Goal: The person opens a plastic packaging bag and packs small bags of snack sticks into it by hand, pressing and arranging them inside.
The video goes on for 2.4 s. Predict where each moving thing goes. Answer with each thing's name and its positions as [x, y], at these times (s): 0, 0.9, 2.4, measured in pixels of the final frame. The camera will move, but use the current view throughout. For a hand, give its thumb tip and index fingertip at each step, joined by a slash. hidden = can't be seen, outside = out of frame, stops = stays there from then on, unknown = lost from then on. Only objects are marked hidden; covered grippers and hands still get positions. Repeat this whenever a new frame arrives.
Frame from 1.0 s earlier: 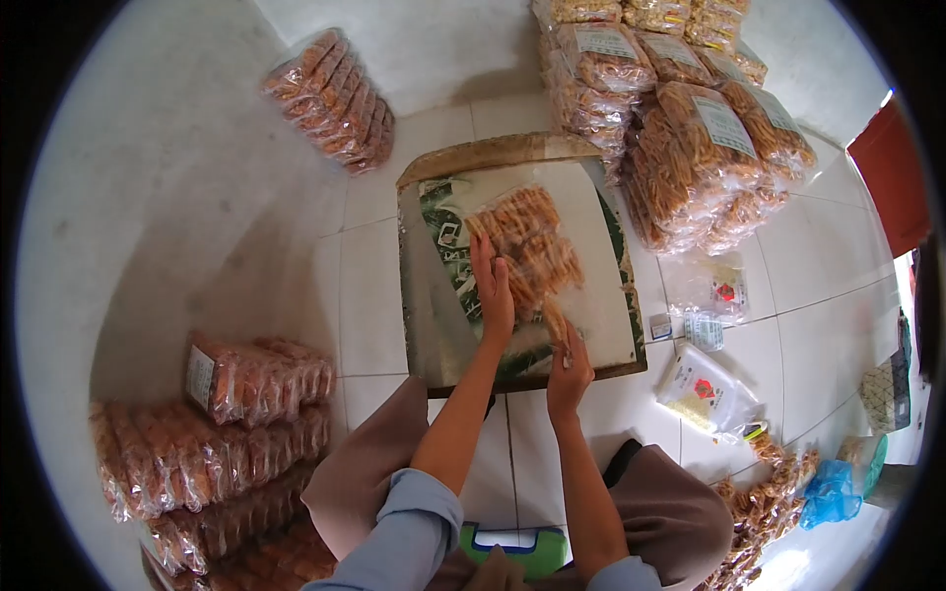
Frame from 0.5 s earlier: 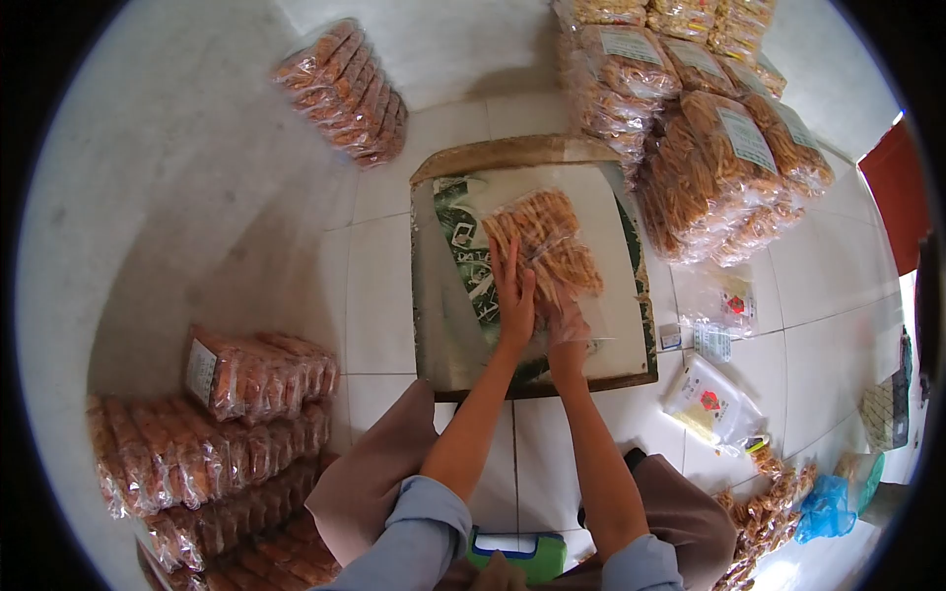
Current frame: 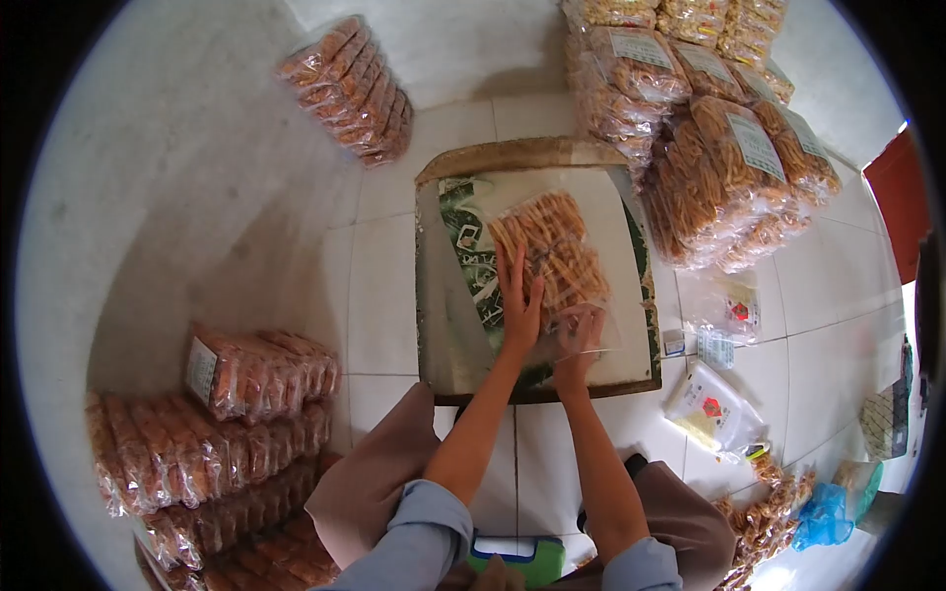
small bag of snack sticks: [563, 293] [544, 284] hidden
left hand: [543, 275]/[522, 241] [525, 268]/[519, 237] [571, 281]/[564, 241]
right hand: [563, 319]/[567, 309] [537, 316]/[540, 312] [568, 321]/[571, 309]

